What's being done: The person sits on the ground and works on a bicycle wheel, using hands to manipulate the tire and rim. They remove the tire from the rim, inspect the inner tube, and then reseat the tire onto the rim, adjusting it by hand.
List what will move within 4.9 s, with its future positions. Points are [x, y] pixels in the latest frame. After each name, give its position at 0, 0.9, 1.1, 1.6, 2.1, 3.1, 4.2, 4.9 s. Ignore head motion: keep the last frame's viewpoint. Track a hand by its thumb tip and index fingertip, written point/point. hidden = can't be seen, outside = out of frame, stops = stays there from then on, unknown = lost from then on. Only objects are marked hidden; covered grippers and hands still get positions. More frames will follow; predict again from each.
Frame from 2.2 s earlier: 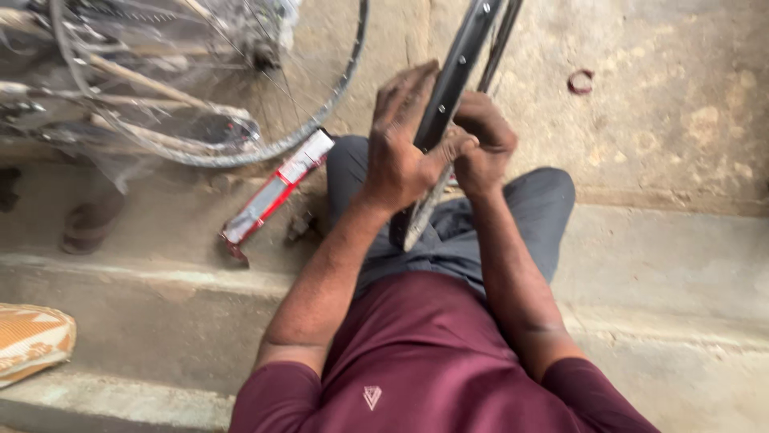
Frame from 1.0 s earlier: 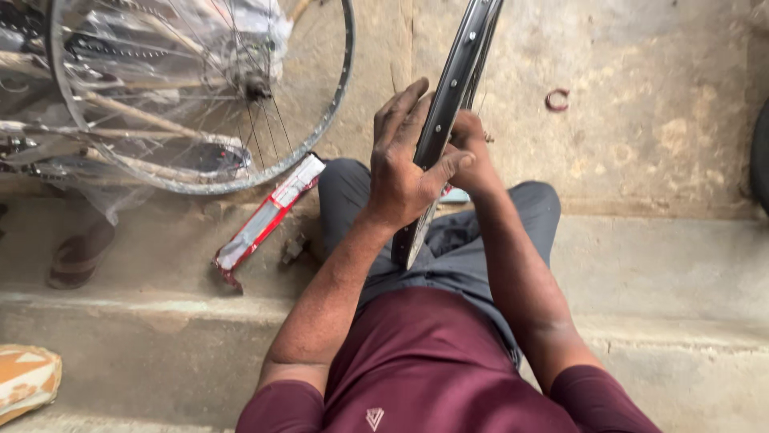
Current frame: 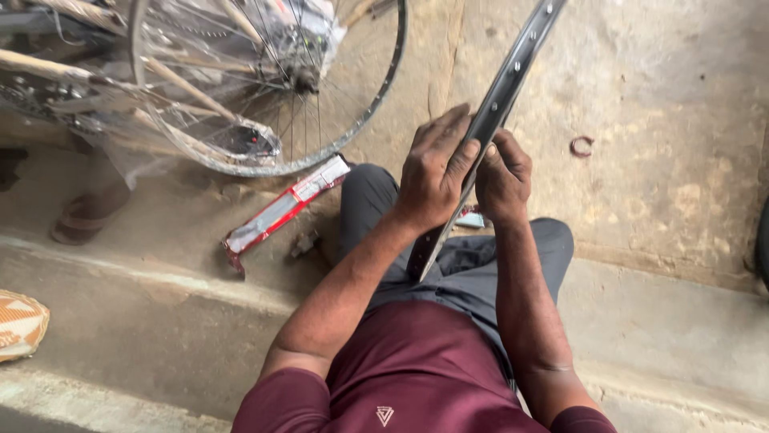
black spoked bicycle wheel without tire: [483, 132] [492, 134] [477, 139] [473, 129] [470, 130] [487, 131] [503, 133] [501, 139]
left hand: [477, 145]/[469, 106] [464, 131]/[471, 101] [479, 147]/[466, 97] [495, 163]/[465, 98] [496, 162]/[465, 95] [460, 196]/[470, 159] [488, 151]/[484, 132] [486, 149]/[483, 131]
right hand: [484, 144]/[477, 127] [454, 157]/[461, 139] [436, 144]/[434, 133] [456, 139]/[462, 136] [460, 145]/[467, 135] [484, 151]/[489, 142] [469, 158]/[470, 134] [467, 151]/[472, 132]

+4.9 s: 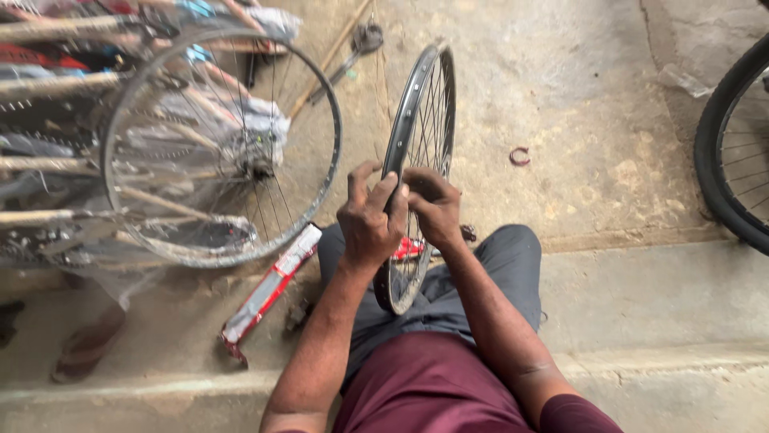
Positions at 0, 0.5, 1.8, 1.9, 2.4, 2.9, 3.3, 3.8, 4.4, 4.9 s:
left hand: [402, 188]/[395, 175] [400, 185]/[393, 171] [396, 184]/[388, 170] [396, 184]/[388, 170] [397, 187]/[388, 171] [409, 191]/[379, 164] [418, 194]/[381, 160] [373, 185]/[374, 163] [423, 196]/[388, 159] [419, 200]/[400, 180]
right hand: [397, 194]/[398, 179] [394, 192]/[395, 178] [396, 193]/[392, 167] [393, 193]/[390, 170] [396, 198]/[396, 185] [400, 198]/[399, 187] [389, 197]/[385, 180] [386, 194]/[381, 180] [401, 199]/[404, 188] [402, 190]/[415, 183]

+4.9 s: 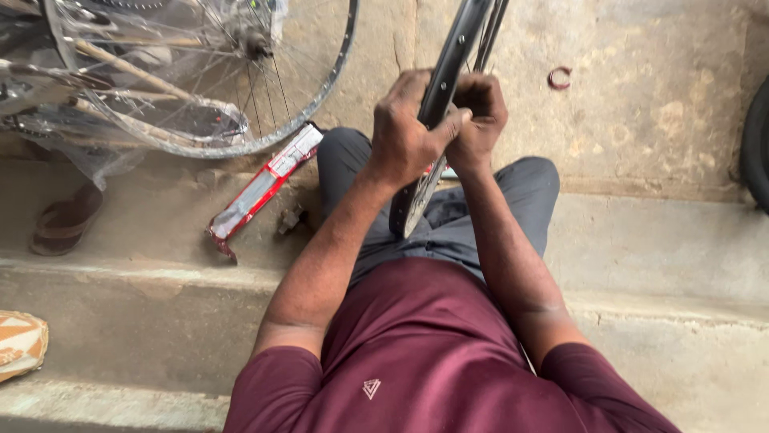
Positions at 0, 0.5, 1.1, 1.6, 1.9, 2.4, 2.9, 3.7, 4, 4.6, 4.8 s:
left hand: [465, 118]/[446, 87] [469, 123]/[439, 55] [474, 127]/[441, 57] [473, 131]/[439, 59] [475, 134]/[444, 59] [453, 139]/[443, 87] [481, 128]/[447, 56] [478, 137]/[450, 63] [480, 138]/[447, 64] stops
right hand: [442, 101]/[460, 94] [441, 108]/[445, 94] [439, 113]/[451, 102] [444, 117]/[447, 106] [426, 110]/[429, 95] [472, 103]/[478, 91] [463, 104]/[455, 92] [449, 115]/[459, 102] [438, 110]/[452, 95] [445, 136]/[450, 117] [440, 105]/[453, 90]

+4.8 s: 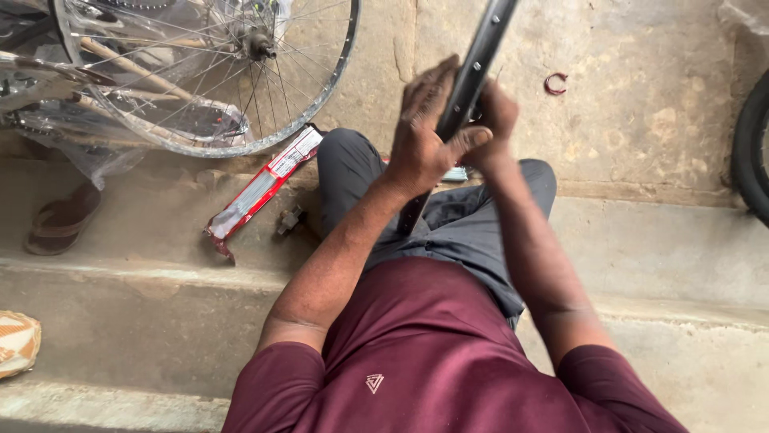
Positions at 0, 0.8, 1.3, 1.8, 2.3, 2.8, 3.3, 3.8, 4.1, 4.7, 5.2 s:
black spoked bicycle wheel without tire: [463, 94] [457, 92] [460, 90] [468, 82] [477, 72] [490, 76] [488, 74] [484, 75] [481, 66] [468, 75] [470, 72]
left hand: [490, 136]/[460, 62] [479, 133]/[445, 61] [490, 124]/[445, 51] [450, 82]/[450, 60] [456, 82]/[459, 56] [460, 87]/[468, 59] [457, 82]/[464, 61] [449, 89]/[438, 111] [445, 82]/[435, 77] [447, 53]/[454, 37] [446, 57]/[449, 31]
right hand: [450, 99]/[464, 85] [465, 120]/[464, 107] [473, 74]/[472, 55] [479, 74]/[478, 57] [458, 109]/[464, 92] [457, 113]/[451, 86] [454, 114]/[465, 80] [463, 105]/[454, 88] [454, 86]/[454, 78] [455, 84]/[456, 68] [451, 83]/[446, 67]

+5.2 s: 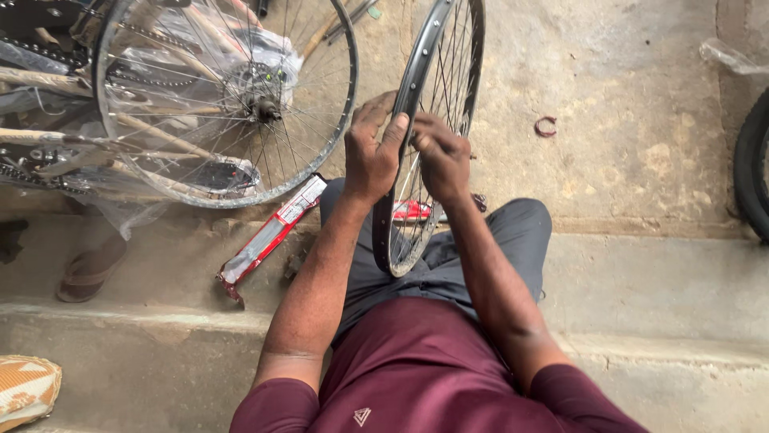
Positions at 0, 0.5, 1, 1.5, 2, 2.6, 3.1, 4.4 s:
black spoked bicycle wheel without tire: [429, 127] [430, 130] [432, 129] [431, 144] [431, 146] [433, 142] [433, 144] [425, 132]
left hand: [401, 117]/[405, 95] [401, 118]/[403, 96] [400, 113]/[400, 90] [403, 116]/[402, 93] [405, 120]/[404, 97] [405, 119]/[404, 98] [387, 112]/[395, 94] [442, 144]/[403, 97]
right hand: [415, 137]/[411, 122] [404, 147]/[401, 130] [399, 136]/[396, 116] [399, 139]/[394, 124] [400, 139]/[398, 121] [415, 154]/[416, 131] [419, 149]/[423, 133] [401, 131]/[406, 129]

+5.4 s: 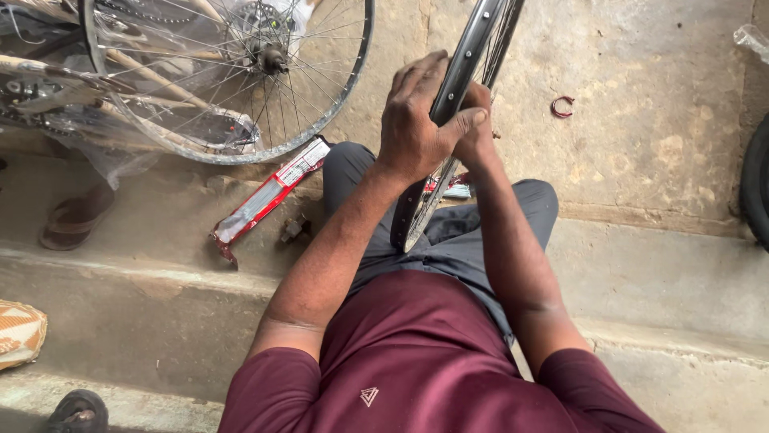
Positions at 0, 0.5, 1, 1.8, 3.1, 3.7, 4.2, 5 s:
left hand: [482, 118]/[448, 64] [484, 123]/[453, 67] [487, 130]/[450, 70] [486, 128]/[449, 64] [486, 128]/[449, 66] [484, 128]/[447, 65] [471, 137]/[446, 68] [477, 138]/[443, 75]
right hand: [436, 99]/[437, 95] [446, 99]/[451, 101] [456, 114]/[461, 109] [464, 101]/[464, 90] [455, 103]/[464, 98] [445, 105]/[451, 102] [448, 118]/[451, 102] [461, 122]/[458, 101]

